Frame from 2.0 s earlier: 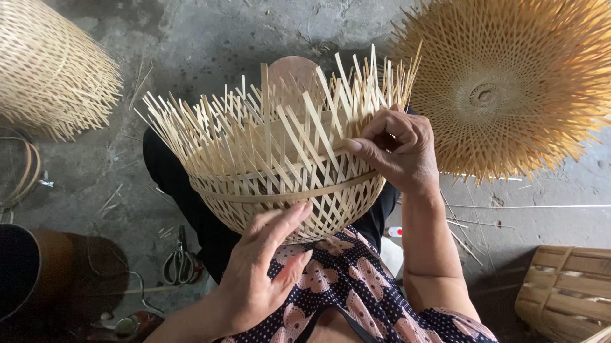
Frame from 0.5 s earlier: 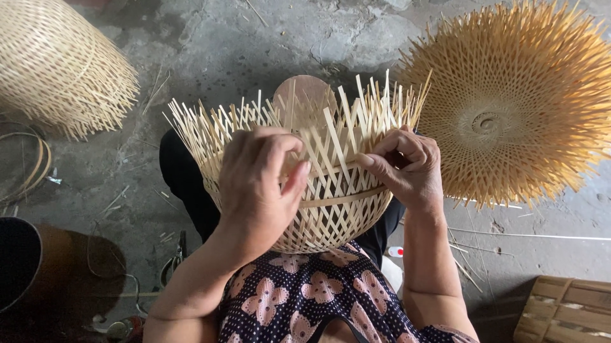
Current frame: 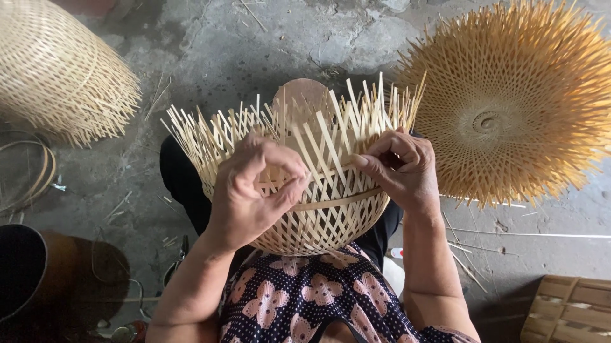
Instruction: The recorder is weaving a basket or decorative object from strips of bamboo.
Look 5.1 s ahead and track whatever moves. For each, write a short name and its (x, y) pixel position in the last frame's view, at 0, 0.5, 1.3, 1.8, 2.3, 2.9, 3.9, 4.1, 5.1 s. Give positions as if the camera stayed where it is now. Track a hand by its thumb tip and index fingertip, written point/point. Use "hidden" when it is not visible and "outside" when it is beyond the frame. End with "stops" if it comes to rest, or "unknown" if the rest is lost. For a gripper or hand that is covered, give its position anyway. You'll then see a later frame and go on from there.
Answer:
pale unfinished woven bamboo basket: (301, 189) (298, 190) (305, 186) (311, 169) (292, 187) (300, 180) (300, 181) (300, 180) (296, 178)
left hand: (304, 171)/(297, 172) (320, 157)/(295, 120) (341, 171)/(335, 160) (316, 201)/(294, 159) (226, 172)/(214, 148) (307, 188)/(300, 173) (305, 180)/(297, 168) stops
right hand: (354, 161)/(370, 165) (348, 164)/(368, 166) (355, 163)/(368, 165) (439, 127)/(431, 124) (416, 119)/(393, 115) (352, 158)/(359, 153) (346, 155)/(347, 143) (339, 165)/(346, 145) (333, 170)/(338, 161)

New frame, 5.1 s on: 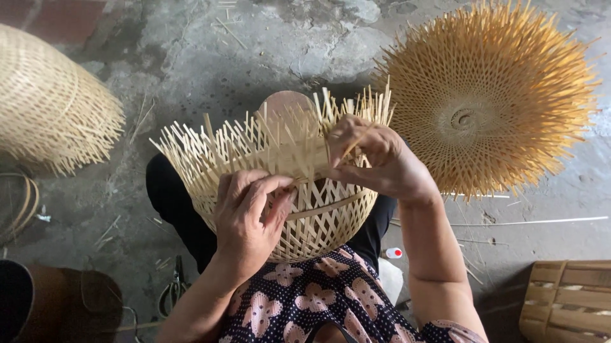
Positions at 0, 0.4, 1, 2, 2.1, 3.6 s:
left hand: (294, 191)/(282, 182) (301, 199)/(286, 183) (301, 198)/(281, 188) (295, 189)/(286, 187) (298, 194)/(289, 189) (294, 188)/(295, 180)
right hand: (319, 180)/(323, 171) (314, 185)/(319, 163) (308, 187)/(301, 162) (309, 198)/(301, 184) (317, 199)/(315, 180) (310, 182)/(306, 172)

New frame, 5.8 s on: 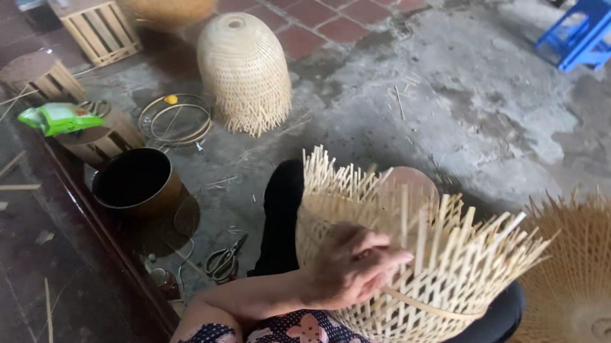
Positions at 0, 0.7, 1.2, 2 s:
pale unfinished woven bamboo basket: (401, 262) (398, 265) (367, 267) (410, 261)
left hand: (399, 267)/(402, 258) (407, 286)/(408, 265) outside/(396, 314) (421, 304)/(415, 276)

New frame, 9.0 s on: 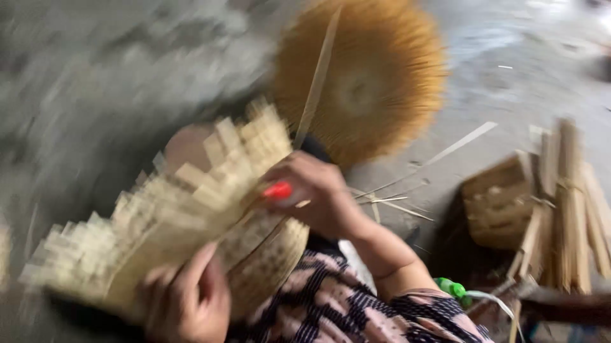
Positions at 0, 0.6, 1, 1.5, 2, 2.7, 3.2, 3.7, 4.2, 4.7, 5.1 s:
pale unfinished woven bamboo basket: (186, 233) (194, 249) (191, 250) (192, 254) (191, 253) (190, 250) (213, 212) (233, 199) (208, 234) (200, 241) (200, 241)
small glue bottle with red nozzle: (289, 192) (294, 194) (280, 214) (247, 231) (237, 235) (312, 184) (384, 175) (362, 230) (347, 234) (347, 234) hidden
long thin bamboo strip: (304, 129) (290, 155) (282, 174) (294, 169) (291, 175) (281, 184) (304, 152) (302, 158) (298, 170) (320, 138) (294, 143)
right hand: (266, 209)/(267, 178) (267, 210)/(274, 182) (270, 251)/(273, 188) (253, 251)/(229, 226) (243, 254)/(217, 226) (307, 208)/(306, 168) (374, 177)/(386, 168) (357, 230)/(370, 218) (346, 157)/(345, 155) (258, 208)/(265, 191) (249, 203)/(257, 193)

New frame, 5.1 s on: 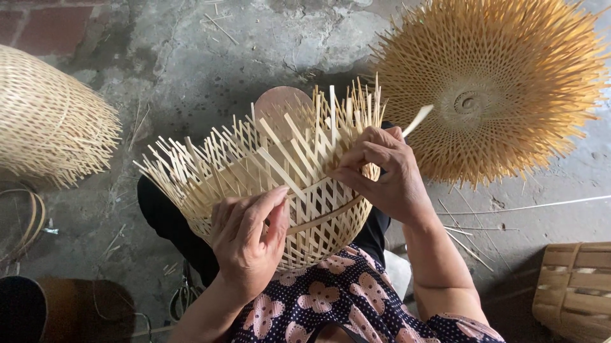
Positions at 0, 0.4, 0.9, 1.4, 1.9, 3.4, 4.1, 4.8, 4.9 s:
pale unfinished woven bamboo basket: (277, 193) (279, 191) (277, 192) (277, 196) (274, 197) (291, 201) (289, 204) (304, 189) (304, 188)
long thin bamboo strip: (405, 132) (404, 150) (445, 169) (455, 162) (459, 171) (378, 149) hidden hidden hidden
left hand: (288, 200)/(279, 191) (298, 197)/(284, 184) (312, 194)/(303, 179) (317, 188)/(305, 182) (316, 191)/(306, 187) (321, 189)/(317, 176) (318, 194)/(310, 185) (315, 204)/(311, 181) (318, 202)/(313, 184)
right hand: (332, 176)/(344, 169) (377, 168)/(389, 170) (328, 167)/(325, 136) (323, 172)/(328, 140) (327, 172)/(335, 159) (354, 190)/(341, 169) (353, 164)/(360, 153) (369, 146)/(378, 147) (368, 145)/(377, 146)

